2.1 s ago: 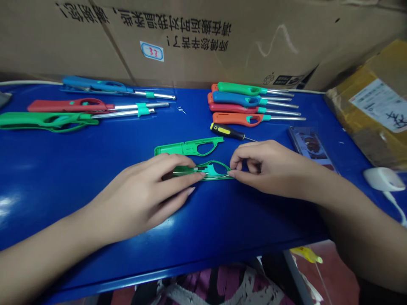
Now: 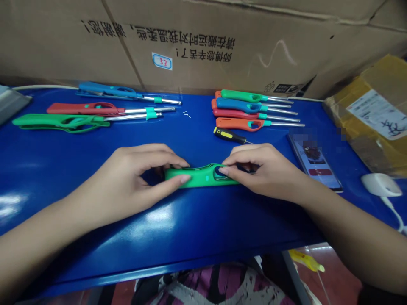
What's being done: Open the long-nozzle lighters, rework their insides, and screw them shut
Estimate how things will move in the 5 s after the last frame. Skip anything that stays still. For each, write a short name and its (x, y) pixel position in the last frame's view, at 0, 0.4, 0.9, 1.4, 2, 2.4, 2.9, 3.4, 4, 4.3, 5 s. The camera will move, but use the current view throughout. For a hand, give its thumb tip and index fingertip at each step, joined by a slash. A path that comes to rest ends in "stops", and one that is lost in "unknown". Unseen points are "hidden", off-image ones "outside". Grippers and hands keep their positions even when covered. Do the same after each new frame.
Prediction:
green lighter casing half: (200, 176) (199, 172) (200, 174) (201, 174) (201, 170) (200, 171) (200, 173) (197, 165) (198, 167) (200, 170) (203, 164)
green long-nozzle lighter body: (202, 182) (201, 178) (202, 179) (202, 179) (202, 175) (201, 176) (202, 177) (199, 171) (200, 172) (202, 175) (204, 169)
left hand: (189, 180)/(192, 171) (187, 183)/(193, 170) (187, 185)/(193, 171) (188, 185)/(188, 172) (184, 182)/(188, 169) (191, 185)/(189, 177) (192, 185)/(191, 177) (187, 175)/(182, 180) (194, 178)/(198, 165) (198, 182)/(201, 168) (191, 168)/(199, 161)
right hand: (221, 170)/(223, 176) (219, 170)/(215, 164) (222, 180)/(215, 169) (220, 179)/(213, 168) (221, 175)/(217, 168) (218, 175)/(215, 171) (219, 177)/(218, 173) (224, 169)/(221, 166) (217, 179)/(203, 166) (217, 178)/(205, 168) (218, 172)/(210, 165)

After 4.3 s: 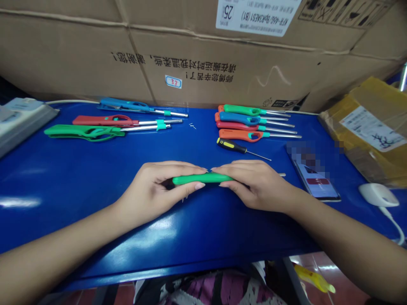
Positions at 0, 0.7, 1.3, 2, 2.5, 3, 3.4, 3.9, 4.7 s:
green lighter casing half: (206, 176) (208, 171) (199, 161) (205, 166) (211, 173) (211, 178) (212, 185) (212, 185) (214, 188)
green long-nozzle lighter body: (207, 180) (209, 175) (200, 167) (207, 169) (212, 171) (213, 175) (212, 183) (214, 186) (217, 190)
left hand: (205, 186)/(207, 174) (199, 173)/(205, 168) (183, 157)/(191, 158) (197, 165)/(195, 154) (201, 178)/(200, 167) (201, 185)/(212, 175) (199, 189)/(217, 183) (202, 183)/(211, 181) (193, 196)/(202, 186)
right hand: (221, 183)/(210, 174) (222, 178)/(215, 172) (225, 174)/(222, 169) (231, 173)/(222, 168) (222, 176)/(225, 175) (218, 182)/(215, 176) (215, 186)/(212, 185) (226, 160)/(221, 150) (234, 149)/(233, 143)

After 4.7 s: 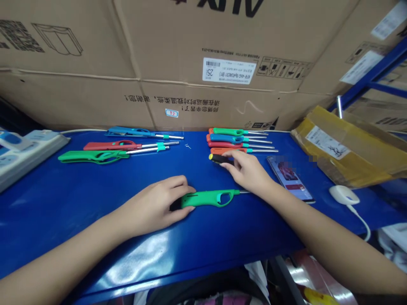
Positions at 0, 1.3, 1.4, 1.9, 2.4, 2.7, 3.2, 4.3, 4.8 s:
black and yellow screwdriver: (224, 159) (209, 147) (217, 144) (229, 157) (229, 160) (228, 161) (229, 160) (210, 165) (210, 164)
small silver screw: hidden (183, 150) (182, 158) (197, 181) (196, 187) (196, 187) (191, 177) (173, 163) (173, 163)
left hand: (191, 205)/(198, 197) (195, 210)/(198, 196) (197, 211)/(200, 195) (194, 194)/(193, 185) (197, 190)/(197, 187) (195, 190)/(195, 193) (192, 176)/(190, 178) (169, 167)/(170, 162) (170, 165)/(171, 162)
right hand: (223, 164)/(222, 159) (204, 145)/(205, 143) (216, 139)/(215, 135) (236, 140)/(231, 145) (234, 144)/(230, 151) (232, 146)/(228, 153) (236, 147)/(237, 155) (217, 159)/(213, 161) (216, 157)/(212, 161)

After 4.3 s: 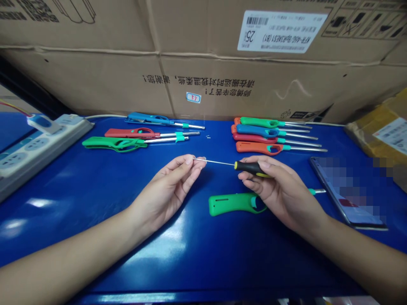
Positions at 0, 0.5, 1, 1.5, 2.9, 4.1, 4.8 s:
black and yellow screwdriver: (248, 168) (248, 167) (288, 141) (246, 153) (245, 180) (257, 196) (247, 186)
small silver screw: (195, 159) (195, 159) (217, 142) (203, 217) hidden hidden hidden
left hand: (189, 161)/(191, 157) (190, 160)/(192, 157) (209, 177)/(210, 163) (218, 217)/(226, 193) (219, 216)/(226, 200) stops
right hand: (255, 159)/(248, 161) (255, 156)/(246, 160) (298, 125)/(298, 125) (224, 146)/(241, 135) (225, 179)/(235, 169) (233, 198)/(241, 193) (246, 185)/(234, 175)

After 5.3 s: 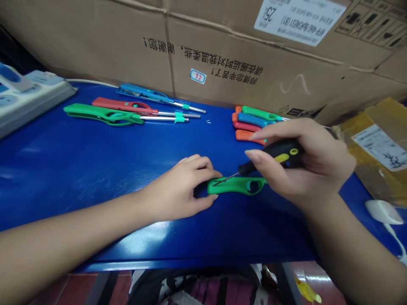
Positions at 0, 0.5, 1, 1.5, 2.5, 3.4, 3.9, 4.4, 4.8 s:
black and yellow screwdriver: (268, 158) (270, 162) (265, 155) (258, 157) (247, 157) (244, 160) (247, 164) (249, 166) (250, 166)
right hand: (248, 156)/(250, 133) (255, 163)/(254, 151) (268, 153)/(256, 141) (252, 166)/(231, 132) (244, 162)/(222, 138) (249, 166)/(222, 140) (242, 175)/(224, 145) (230, 177)/(221, 150) (234, 179)/(220, 149)

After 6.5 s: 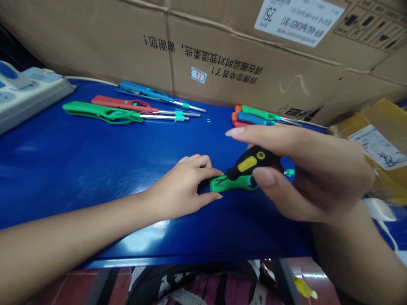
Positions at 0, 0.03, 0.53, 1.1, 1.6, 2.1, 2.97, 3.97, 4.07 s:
green lighter casing half: (237, 183) (237, 183) (236, 184) (235, 185) (236, 183) (229, 185) (231, 183) (221, 165) (217, 161)
green long-nozzle lighter body: (239, 185) (239, 185) (239, 186) (238, 187) (238, 185) (230, 187) (235, 185) (224, 167) (221, 163)
black and yellow screwdriver: (252, 162) (251, 160) (251, 161) (254, 162) (253, 160) (249, 166) (296, 127) (245, 150) (245, 150)
left hand: (220, 193)/(225, 180) (220, 194)/(224, 180) (221, 193)/(225, 181) (221, 195)/(225, 182) (222, 196)/(225, 180) (222, 193)/(225, 182) (210, 189)/(216, 181) (211, 170)/(211, 165) (210, 167)/(211, 164)
right hand: (248, 170)/(230, 147) (255, 169)/(232, 141) (244, 167)/(224, 145) (240, 168)/(228, 157) (248, 170)/(226, 151) (237, 177)/(224, 150) (296, 134)/(310, 109) (274, 179)/(267, 159) (277, 175)/(270, 169)

